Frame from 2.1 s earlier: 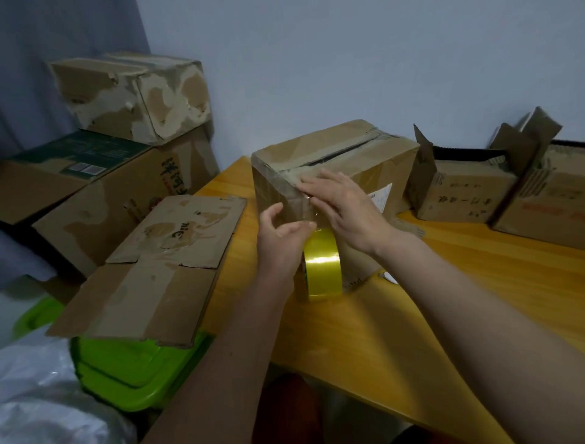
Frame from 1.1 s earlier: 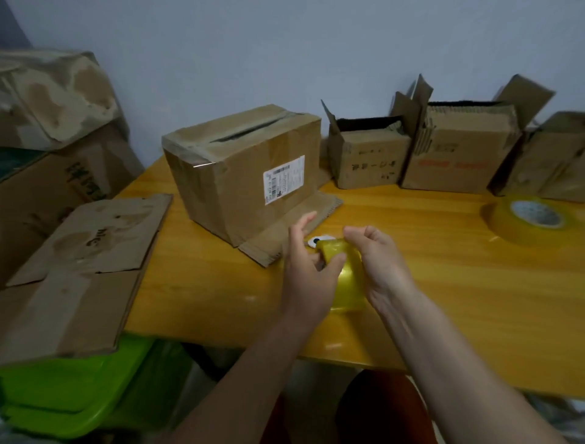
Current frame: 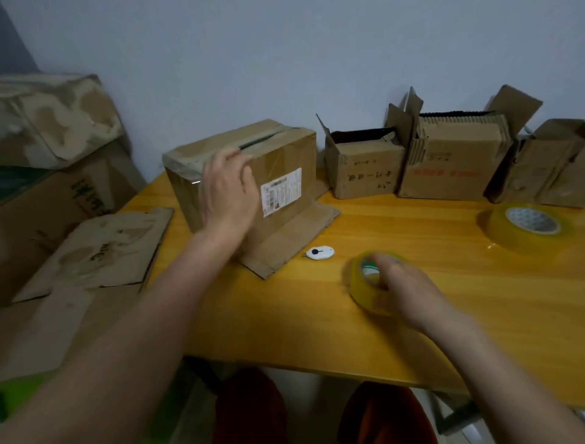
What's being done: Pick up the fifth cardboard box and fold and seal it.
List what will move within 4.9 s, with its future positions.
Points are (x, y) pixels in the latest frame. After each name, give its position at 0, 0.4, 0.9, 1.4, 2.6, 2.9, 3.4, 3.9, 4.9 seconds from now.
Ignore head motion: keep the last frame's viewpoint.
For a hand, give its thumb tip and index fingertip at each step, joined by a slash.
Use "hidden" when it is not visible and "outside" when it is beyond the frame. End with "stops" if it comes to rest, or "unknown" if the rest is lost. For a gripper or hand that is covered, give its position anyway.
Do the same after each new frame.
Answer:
brown cardboard box with white labels: (251, 183) (246, 186) (261, 213) (255, 209) (254, 206) (255, 207) (250, 206) (254, 204) (226, 224)
yellow tape roll with green core: (379, 282) (363, 273) stops
left hand: (241, 164)/(246, 152) (190, 142)/(182, 154) (217, 187)/(220, 183) (192, 184)/(231, 182) (244, 273)/(218, 191) (235, 272)/(215, 192) (191, 219)/(210, 201) (235, 203)/(227, 198) (123, 190)/(110, 193)
right hand: (372, 297)/(365, 258) (278, 204)/(273, 200) (283, 139)/(283, 168) (298, 163)/(277, 167) (212, 240)/(232, 188) (204, 231)/(228, 187) (190, 233)/(217, 205) (319, 156)/(295, 164) (259, 181)/(265, 181)

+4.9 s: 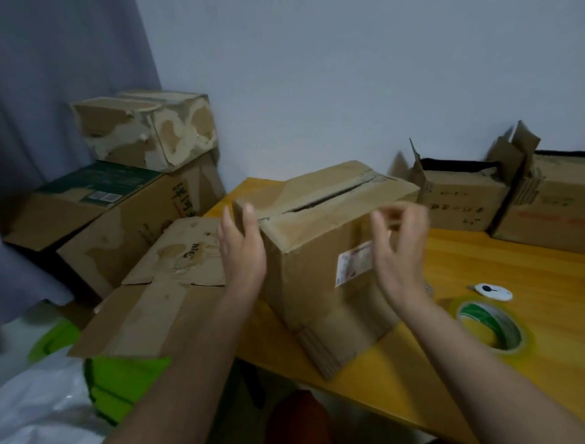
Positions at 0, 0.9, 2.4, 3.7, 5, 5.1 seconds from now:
brown cardboard box with white labels: (324, 247) (328, 240) (382, 251) stops
yellow tape roll with green core: (489, 330) (489, 330) (503, 339) outside (570, 338) (569, 337)
left hand: (245, 204)/(226, 204) (309, 209)/(266, 203) (452, 349)/(439, 324) (431, 328)/(430, 319) (465, 337)/(424, 299) (462, 338)/(425, 299)
right hand: (374, 212)/(378, 211) (423, 210)/(424, 212) (483, 370)/(486, 341) outside (552, 320)/(571, 290) (553, 317)/(573, 288)

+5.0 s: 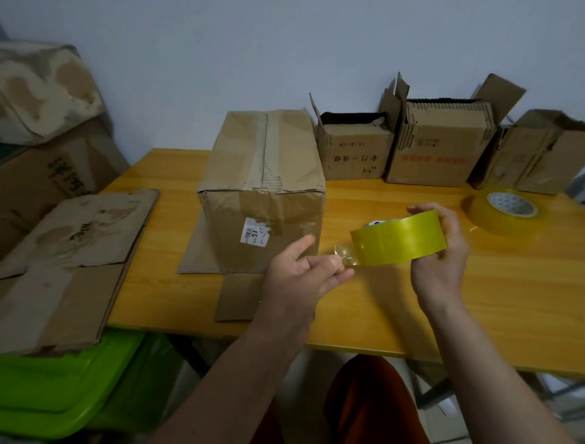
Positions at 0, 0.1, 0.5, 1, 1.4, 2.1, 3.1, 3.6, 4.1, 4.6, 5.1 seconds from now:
yellow tape roll with green core: (399, 238) (398, 237) (384, 238) (377, 245) (378, 244) (387, 243) (401, 238) (401, 227) (393, 207) (380, 192) (355, 210)
left hand: (335, 258)/(310, 236) (333, 259)/(310, 235) (316, 254)/(321, 243) (307, 243)/(304, 249) (300, 244)/(327, 276) (321, 267)/(326, 280) (295, 246)/(283, 267) (228, 224)/(214, 243) (188, 187)/(170, 207) (165, 170)/(152, 185) (202, 200)/(203, 211)
right hand: (406, 233)/(414, 206) (406, 231)/(416, 204) (393, 231)/(403, 203) (378, 234)/(388, 206) (381, 234)/(392, 205) (402, 238)/(411, 203) (406, 236)/(423, 201) (426, 243)/(425, 193) (421, 223)/(413, 170) (415, 192)/(390, 141) (382, 211)/(362, 167)

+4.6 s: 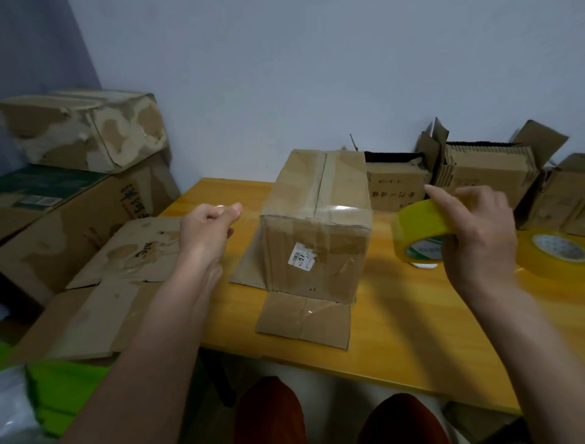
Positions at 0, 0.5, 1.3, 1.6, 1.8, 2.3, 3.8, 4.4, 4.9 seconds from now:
brown cardboard box with white labels: (317, 224) (317, 224) (308, 222) (300, 207) (305, 207) (314, 203) stops
yellow tape roll with green core: (430, 231) (402, 245) (386, 249) (356, 255) (357, 287) (336, 285) (344, 286) (340, 295) (378, 306)
small white box cutter: (424, 265) (424, 265) (424, 265) (424, 265) (424, 265) hidden (324, 237) (376, 272) (379, 271)
left hand: (237, 202)/(226, 215) (259, 229)/(260, 239) (258, 219)/(235, 205) (332, 220)/(308, 199) (325, 222)/(308, 200) (319, 231)/(302, 210) (320, 249)/(318, 254) (329, 260)/(326, 265) (368, 276)/(334, 230)
right hand: (464, 232)/(441, 186) (429, 248)/(410, 206) (413, 256)/(393, 210) (345, 258)/(348, 210) (344, 275)/(337, 240) (393, 245)/(391, 241) (342, 235)/(328, 229) (373, 269)/(373, 257) (368, 260)/(384, 267)

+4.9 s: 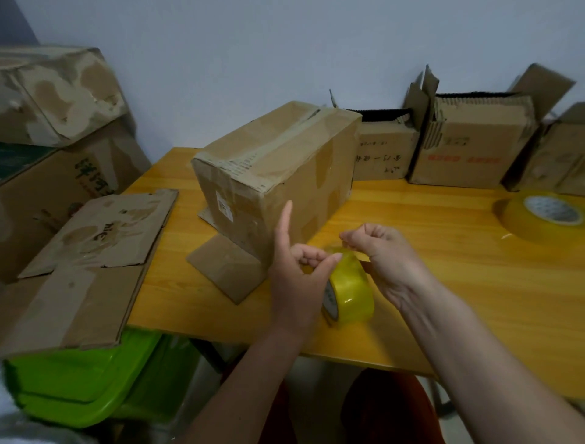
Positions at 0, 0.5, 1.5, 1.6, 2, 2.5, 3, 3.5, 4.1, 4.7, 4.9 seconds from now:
brown cardboard box with white labels: (277, 181) (277, 181) (262, 202) (258, 206) (247, 205) (247, 201) (243, 195) (244, 191) stops
yellow tape roll with green core: (346, 288) (344, 277) (380, 269) stops
left hand: (338, 255)/(297, 205) (337, 246)/(336, 250) (216, 154)/(205, 179) (214, 154)/(218, 175) (169, 174)/(228, 181) (256, 236)/(234, 191) (241, 249)/(223, 188) (193, 218)/(218, 187) (188, 159)/(221, 184) (177, 171)/(219, 186) (194, 173)/(220, 185)
right hand: (339, 236)/(355, 244) (344, 244)/(364, 200) (317, 149)/(314, 161) (310, 127)/(311, 151) (292, 156)/(273, 170) (252, 205)/(273, 164) (210, 211)/(243, 171) (182, 222)/(226, 180) (207, 215)/(223, 182) (198, 220)/(229, 190) (200, 213)/(222, 184)

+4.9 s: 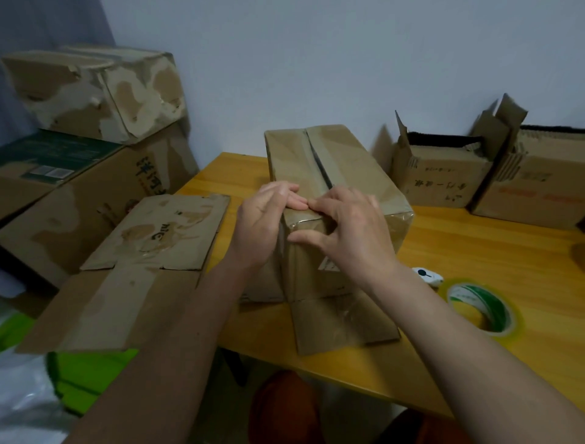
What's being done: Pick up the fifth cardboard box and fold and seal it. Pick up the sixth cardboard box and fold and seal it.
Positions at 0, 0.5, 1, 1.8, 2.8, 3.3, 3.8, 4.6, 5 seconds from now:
brown cardboard box with white labels: (334, 211) (334, 211) (343, 213) (300, 147) (278, 220) (304, 214) (319, 192) (329, 150) (330, 155)
left hand: (283, 189)/(306, 204) (312, 190)/(305, 211) (340, 188)/(313, 157) (278, 183)/(233, 147) (209, 171)/(146, 155) (238, 164)/(197, 146) (287, 185)/(247, 143) (290, 195)/(288, 147) (202, 354)/(192, 265)
right hand: (287, 231)/(305, 202) (413, 183)/(390, 175) (409, 213)/(378, 211) (411, 163)/(386, 149) (380, 190)/(413, 163) (363, 161)/(396, 122) (357, 192)/(380, 156) (377, 158)/(374, 116) (248, 269)/(239, 239)

